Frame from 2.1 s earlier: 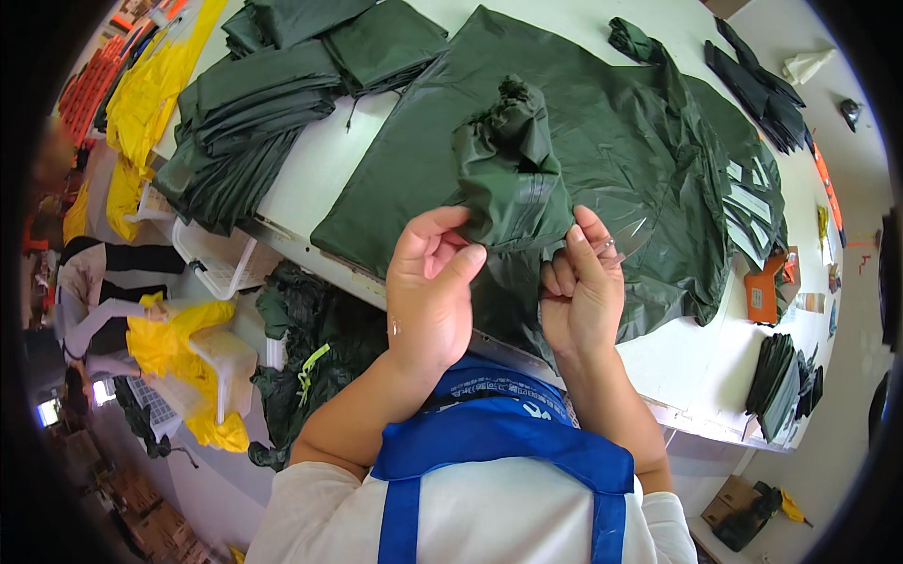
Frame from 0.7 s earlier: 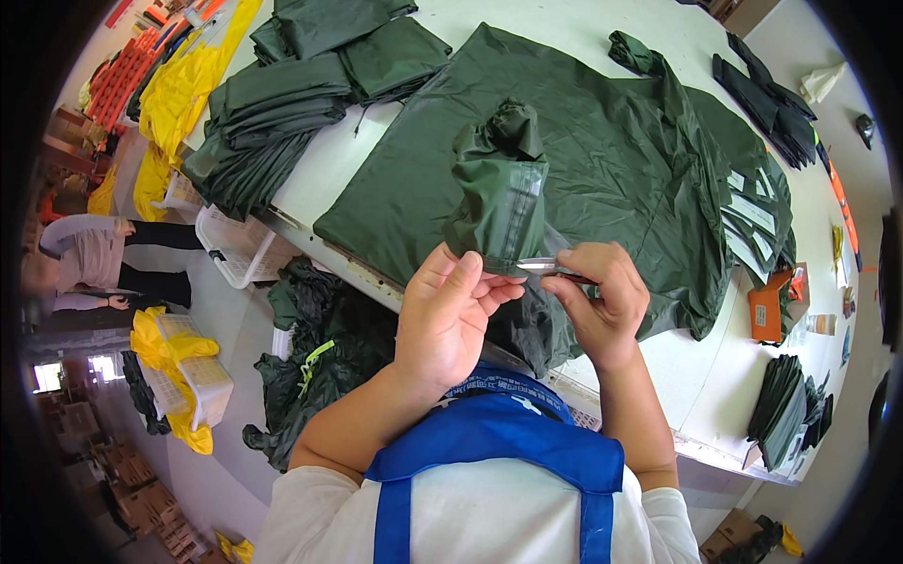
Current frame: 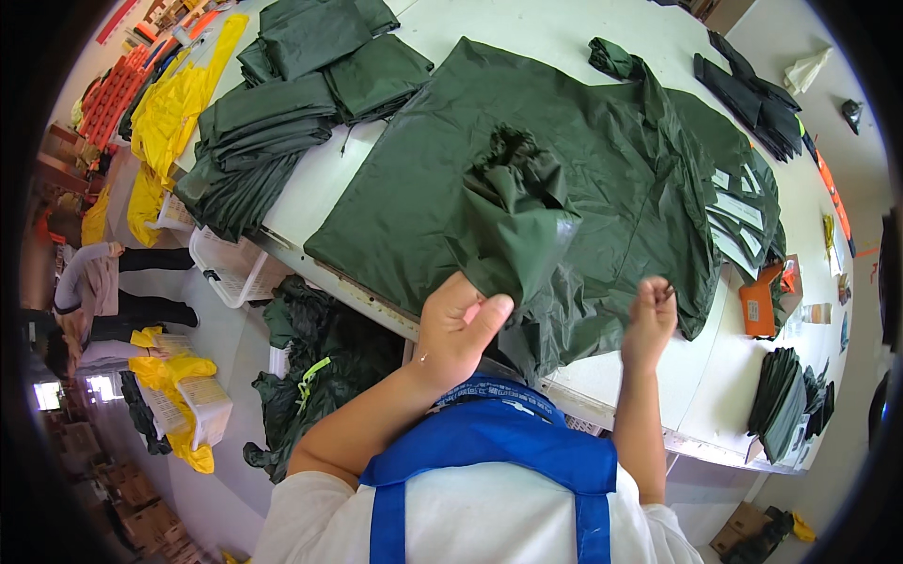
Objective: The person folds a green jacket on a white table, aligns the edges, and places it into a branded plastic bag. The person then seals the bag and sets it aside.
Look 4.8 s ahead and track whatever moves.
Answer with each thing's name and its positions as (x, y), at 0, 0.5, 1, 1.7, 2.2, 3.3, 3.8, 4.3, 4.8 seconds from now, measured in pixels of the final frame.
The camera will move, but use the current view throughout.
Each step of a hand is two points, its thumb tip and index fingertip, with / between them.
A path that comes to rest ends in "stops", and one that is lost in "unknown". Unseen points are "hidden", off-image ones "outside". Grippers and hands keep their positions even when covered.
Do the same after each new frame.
green rain jacket: (522, 204) (544, 203) (463, 210) (453, 209) (463, 206) (514, 203) (509, 203) (505, 199) (503, 212)
metal thread snips: (666, 292) (677, 371) stops
left hand: (498, 298)/(517, 289) (509, 287)/(534, 265) (537, 354)/(540, 298) (505, 330)/(517, 314) (385, 283)/(376, 253) (337, 223)/(335, 231) (356, 191)/(347, 193) (343, 209)/(344, 184) (333, 279)/(336, 262)
right hand: (643, 285)/(640, 291) (651, 313)/(668, 298) (635, 272)/(566, 250) (560, 273)/(561, 269) (476, 318)/(490, 283) (611, 307)/(634, 293) unknown

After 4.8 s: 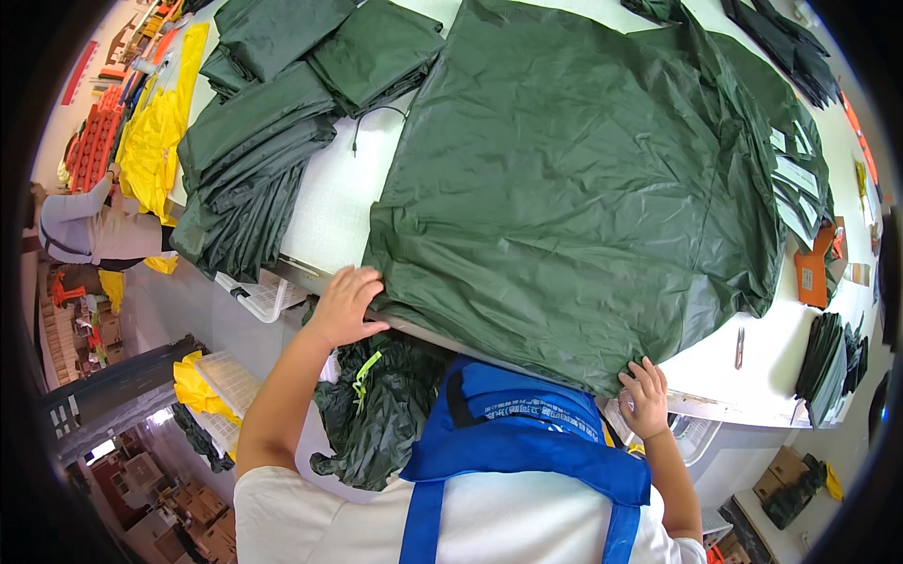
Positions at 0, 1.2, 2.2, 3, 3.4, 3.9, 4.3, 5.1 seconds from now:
green rain jacket: (564, 197) (609, 198) (590, 221) (643, 211) (627, 264) (635, 255) (623, 258) (623, 258)
Himalaya branded plastic bag: hidden hidden hidden (689, 109) (689, 109) (689, 109) (689, 109) (727, 105)
left hand: (379, 305)/(379, 286) (391, 197)/(391, 198) (535, 151)/(534, 126) (697, 211)/(711, 181) (687, 211)/(694, 181) (696, 161)/(683, 150) (670, 112)/(658, 100) (680, 124)/(675, 100)
right hand: (622, 397)/(626, 375) (734, 327)/(736, 320) (719, 225)/(725, 199) (780, 79)/(782, 82) (660, 186)/(648, 168) (741, 262)/(743, 248) (741, 219)/(749, 195) (742, 137)/(742, 131)

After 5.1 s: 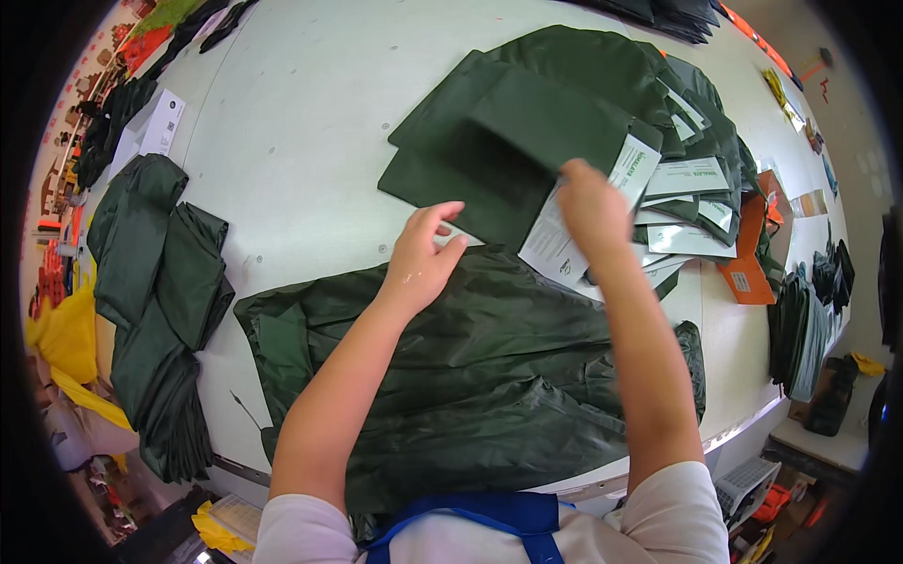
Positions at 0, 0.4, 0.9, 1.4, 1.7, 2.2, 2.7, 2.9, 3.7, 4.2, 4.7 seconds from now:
green rain jacket: (473, 374) (473, 374) (473, 374) (473, 374) (473, 374) (499, 382) (477, 377) (441, 374) (436, 400) (513, 394) (490, 407)
Himalaya branded plastic bag: (564, 130) (548, 166) (563, 138) (561, 134) (617, 121) (592, 149) stops
left hand: (466, 239)/(456, 201) (473, 260)/(475, 197) (499, 288)/(510, 248) (512, 297)/(529, 262) (495, 249)/(482, 227) (495, 244)/(485, 246) (439, 245)/(436, 221) (272, 297)/(248, 284) (410, 487)/(404, 454) (468, 491)/(480, 471) (493, 521)/(508, 506)
right hand: (578, 187)/(579, 174) (746, 172)/(733, 160) (748, 120)/(732, 99) (741, 80)/(724, 58) (706, 109)/(715, 75) (643, 354)/(645, 345) (621, 360)/(624, 338) (616, 355)/(622, 331) (464, 503)/(441, 446) (680, 409)/(700, 392) (670, 428)/(676, 415)

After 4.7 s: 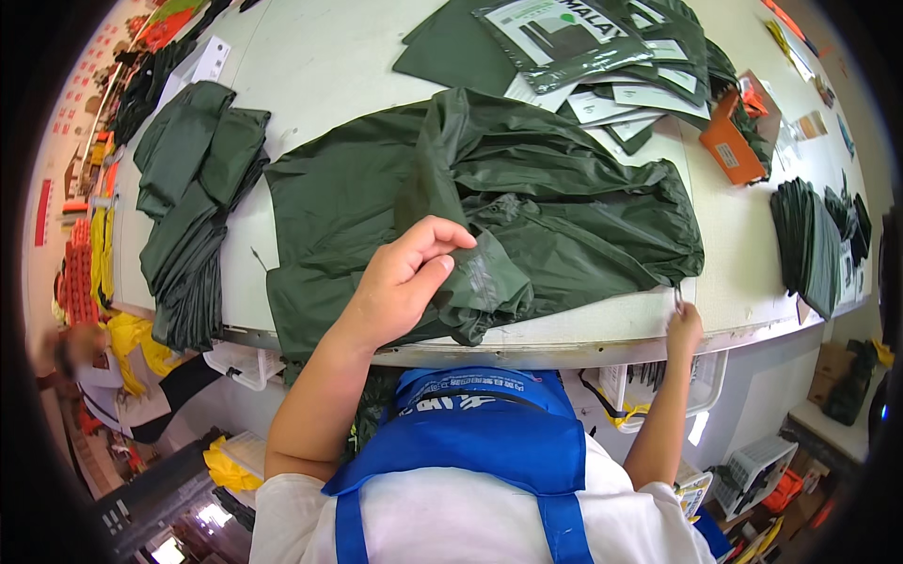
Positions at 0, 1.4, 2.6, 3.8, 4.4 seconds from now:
green rain jacket: (473, 219) (439, 229) (444, 226) (392, 221) (340, 213)
metal thread snips: (677, 299) (490, 290) (503, 335) (703, 271) (703, 271)
left hand: (449, 265)/(465, 246) (455, 310)/(470, 273) (460, 281)/(478, 267) (431, 297)/(414, 265) (349, 244)/(347, 217)
right hand: (677, 313)/(682, 300) (511, 307)/(512, 265) (498, 315)/(505, 299) (466, 216)/(469, 214) (418, 204)/(394, 194)

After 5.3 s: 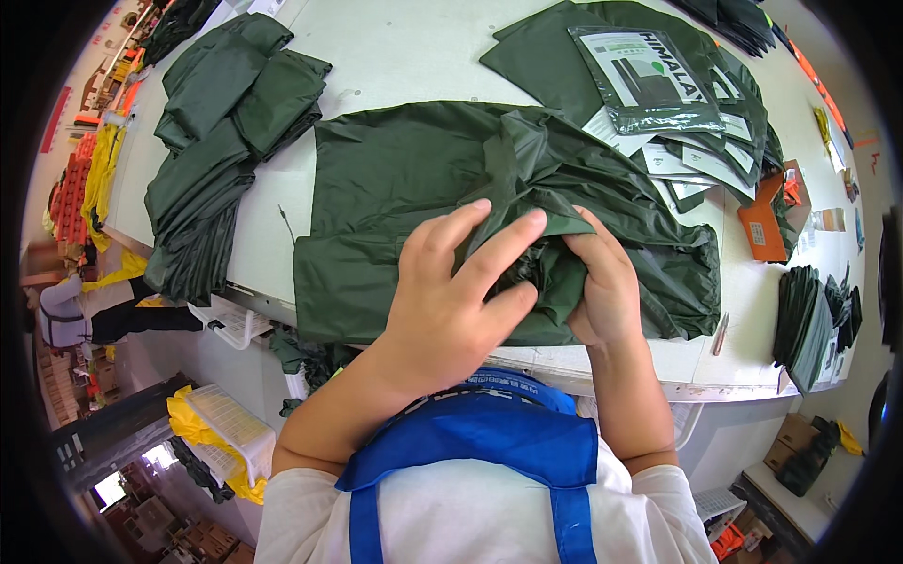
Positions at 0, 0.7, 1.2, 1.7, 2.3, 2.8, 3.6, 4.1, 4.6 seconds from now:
green rain jacket: (501, 226) (528, 234) (544, 241) (544, 246) (532, 243) (496, 226) (452, 211) (445, 210) (458, 211)
metal thread snips: (720, 334) (720, 334) (717, 324) (701, 272) (649, 290) hidden hidden hidden hidden
left hand: (505, 299)/(520, 291) (512, 303)/(550, 275) (526, 292)/(555, 255) (528, 296)/(560, 265) (521, 302)/(552, 267) (305, 186)/(312, 156) (350, 166)/(321, 143) (317, 141)/(310, 132) (324, 146)/(309, 151)
right hand: (568, 229)/(548, 209) (616, 241)/(588, 213) (708, 333)/(720, 333) (700, 283)/(707, 245) (658, 274)/(666, 241) (731, 295)/(749, 302) (562, 163)/(571, 136) stops

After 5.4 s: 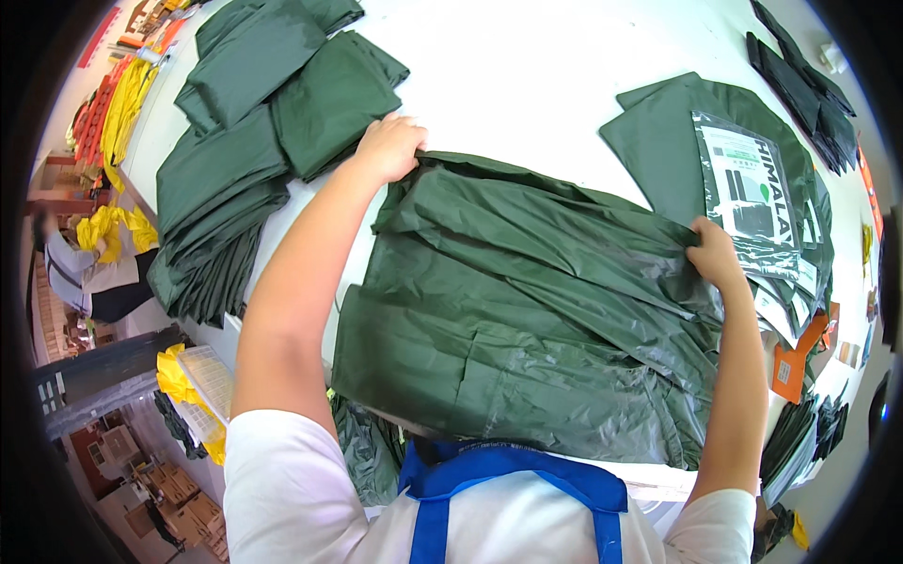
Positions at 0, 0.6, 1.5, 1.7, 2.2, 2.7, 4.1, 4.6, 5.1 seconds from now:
green rain jacket: (529, 310) (540, 378) (560, 378) (550, 371) (532, 371) (594, 382) (522, 370) (522, 369) (533, 370)
folded green garment bundle: (336, 99) (336, 99) (336, 99) (336, 99) (336, 99) (336, 99) (336, 99) (390, 101) (474, 144)
left hand: (409, 159)/(415, 146) (411, 388)/(406, 351) (425, 360)/(430, 324) (431, 367)/(432, 330) (374, 345)/(369, 310) (565, 409)/(574, 355) (531, 417)/(535, 378) (535, 418)/(541, 379) (527, 412)/(533, 375)
right hand: (699, 253)/(698, 238) (612, 445)/(617, 447) (712, 393)/(736, 356) (568, 400)/(596, 368) (476, 348)/(506, 314) (611, 386)/(621, 367) (372, 161)/(422, 154) (460, 100)/(475, 90) (530, 178)/(574, 191)

